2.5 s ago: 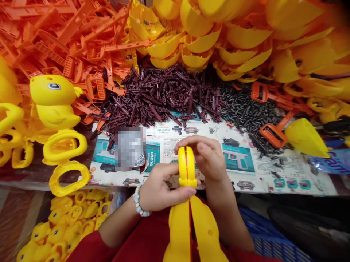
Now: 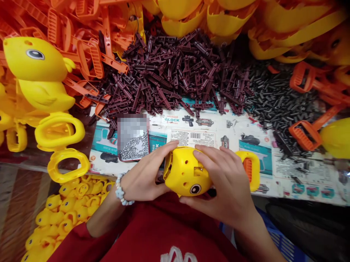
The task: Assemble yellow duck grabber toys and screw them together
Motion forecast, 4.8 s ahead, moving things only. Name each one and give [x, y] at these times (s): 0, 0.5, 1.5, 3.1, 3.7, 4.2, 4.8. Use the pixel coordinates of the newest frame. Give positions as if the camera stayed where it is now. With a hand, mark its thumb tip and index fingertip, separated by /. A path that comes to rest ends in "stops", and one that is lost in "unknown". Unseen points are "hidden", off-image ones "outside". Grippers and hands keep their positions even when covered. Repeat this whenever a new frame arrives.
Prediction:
yellow duck grabber toy: [205, 172] [203, 171] [202, 169] [228, 137] [180, 106] [162, 112] [192, 117]
left hand: [175, 183]/[180, 145] [175, 184]/[178, 146] [177, 184]/[178, 145] [154, 138]/[169, 130] [146, 133]/[168, 129] [153, 138]/[191, 134] [142, 139]/[161, 135]

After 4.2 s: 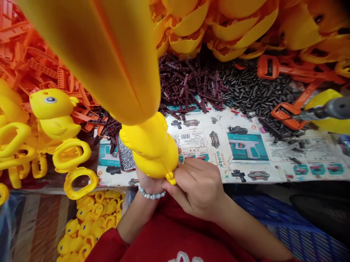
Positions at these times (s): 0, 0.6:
yellow duck grabber toy: [143, 124] [170, 122]
left hand: [140, 145]/[175, 137] [134, 148]/[149, 141]
right hand: [167, 180]/[181, 186] [179, 168]/[190, 179]

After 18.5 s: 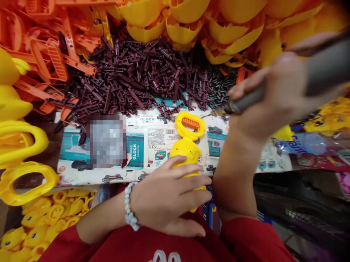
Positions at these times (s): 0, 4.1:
left hand: [209, 229]/[209, 194] [215, 227]/[215, 195]

